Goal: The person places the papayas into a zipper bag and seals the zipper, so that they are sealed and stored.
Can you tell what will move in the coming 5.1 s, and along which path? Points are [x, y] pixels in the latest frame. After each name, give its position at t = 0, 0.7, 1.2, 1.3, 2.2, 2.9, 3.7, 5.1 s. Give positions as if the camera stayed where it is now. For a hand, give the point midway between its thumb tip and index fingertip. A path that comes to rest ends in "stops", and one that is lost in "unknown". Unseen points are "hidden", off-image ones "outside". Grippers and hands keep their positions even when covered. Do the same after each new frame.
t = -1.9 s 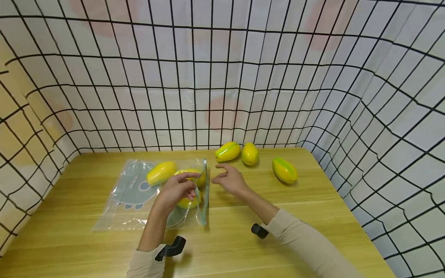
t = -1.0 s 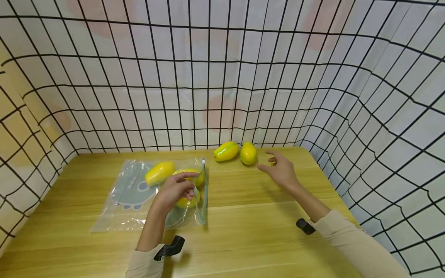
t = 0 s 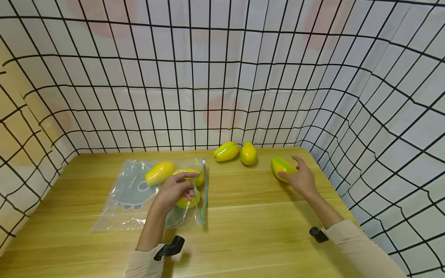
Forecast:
yellow-green papaya: [283, 169] [283, 169] [283, 169] [283, 168] [281, 168] [261, 172] [233, 183] [217, 195]
right hand: [289, 164] [287, 168] [287, 169] [287, 169] [286, 169] [267, 171] [240, 181] [224, 194]

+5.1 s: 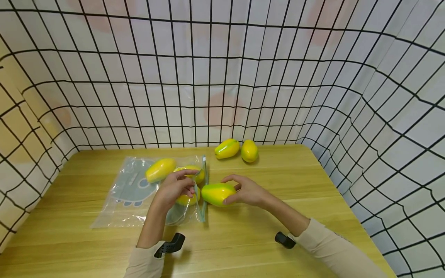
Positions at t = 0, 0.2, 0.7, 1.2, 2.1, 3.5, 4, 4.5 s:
yellow-green papaya: [218, 194] [217, 194] [215, 194] [210, 193] [198, 195] [187, 203] stops
right hand: [225, 191] [224, 191] [221, 191] [218, 192] [209, 194] [203, 195] [202, 197] [207, 191]

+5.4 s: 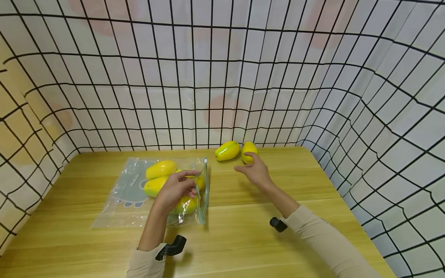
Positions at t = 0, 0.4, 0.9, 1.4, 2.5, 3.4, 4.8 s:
yellow-green papaya: [249, 152] [251, 153] [250, 152] [250, 153] [250, 152] [252, 151] [236, 161]
right hand: [243, 160] [254, 153] [256, 151] [255, 151] [251, 150] [254, 151] [239, 161]

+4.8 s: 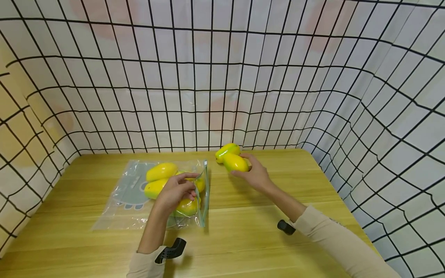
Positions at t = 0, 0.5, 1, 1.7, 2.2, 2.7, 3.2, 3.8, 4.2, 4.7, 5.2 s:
yellow-green papaya: [236, 163] [228, 173] [223, 183] [223, 186] [222, 187] [220, 187] [219, 187] [215, 188] [213, 187] [211, 186] [210, 186]
right hand: [239, 163] [231, 172] [227, 180] [227, 183] [229, 185] [228, 184] [226, 185] [223, 185] [221, 184] [219, 184] [217, 184]

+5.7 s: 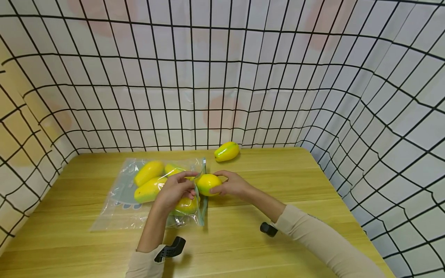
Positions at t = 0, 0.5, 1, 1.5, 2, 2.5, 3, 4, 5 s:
yellow-green papaya: [207, 185] [206, 184] [205, 184] [203, 184] [202, 183] [201, 183] [200, 183] [194, 180] [189, 177]

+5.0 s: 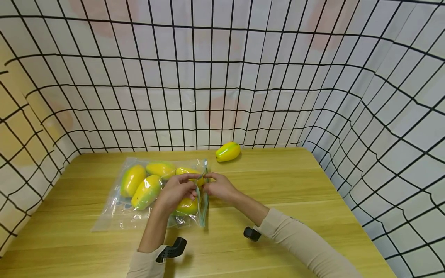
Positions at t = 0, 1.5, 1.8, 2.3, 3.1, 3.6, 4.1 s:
right hand: [207, 181] [224, 158] [228, 149] [233, 142] [233, 145] stops

